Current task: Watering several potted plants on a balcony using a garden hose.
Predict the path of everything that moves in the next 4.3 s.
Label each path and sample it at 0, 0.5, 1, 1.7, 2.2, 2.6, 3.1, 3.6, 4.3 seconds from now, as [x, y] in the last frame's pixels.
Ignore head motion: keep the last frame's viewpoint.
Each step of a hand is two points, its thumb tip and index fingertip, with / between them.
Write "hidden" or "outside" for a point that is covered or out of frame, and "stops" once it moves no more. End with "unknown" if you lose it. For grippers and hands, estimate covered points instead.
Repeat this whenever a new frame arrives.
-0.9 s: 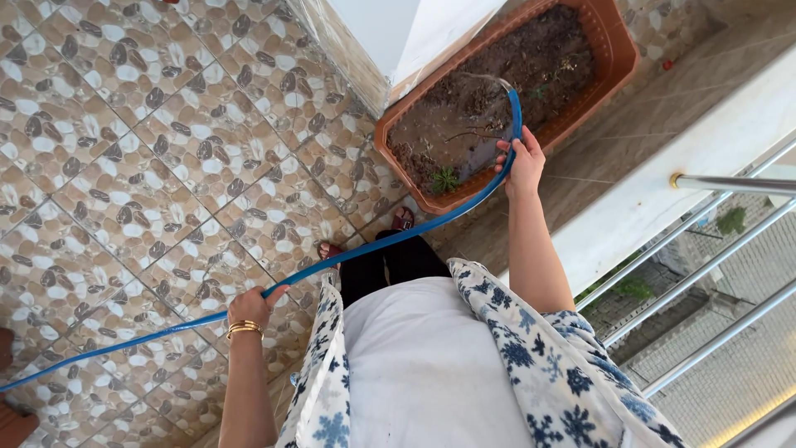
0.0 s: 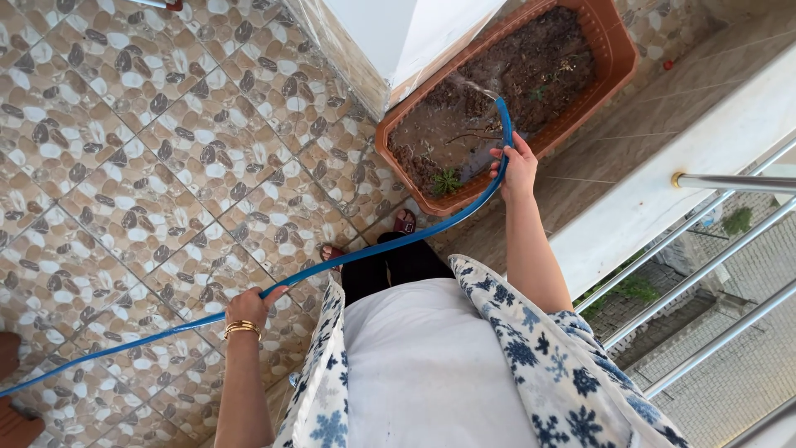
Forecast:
blue garden hose: [342, 259] [340, 260] [343, 260] [344, 265] [343, 284] [334, 298] [324, 257] [321, 252] [297, 251]
left hand: [287, 288]/[265, 302] [287, 288]/[268, 303] [291, 291]/[271, 304] [294, 295]/[273, 309] [307, 296]/[287, 311] [316, 293]/[295, 301] [361, 277]/[349, 271] [360, 274]/[353, 266] [333, 303]/[322, 302]
right hand: [510, 147]/[517, 132] [509, 146]/[515, 132] [508, 145]/[520, 132] [496, 154]/[507, 147] [446, 190]/[451, 183] [430, 204]/[432, 201] [414, 211]/[428, 199] [420, 201]/[431, 189] [427, 256]/[443, 245]

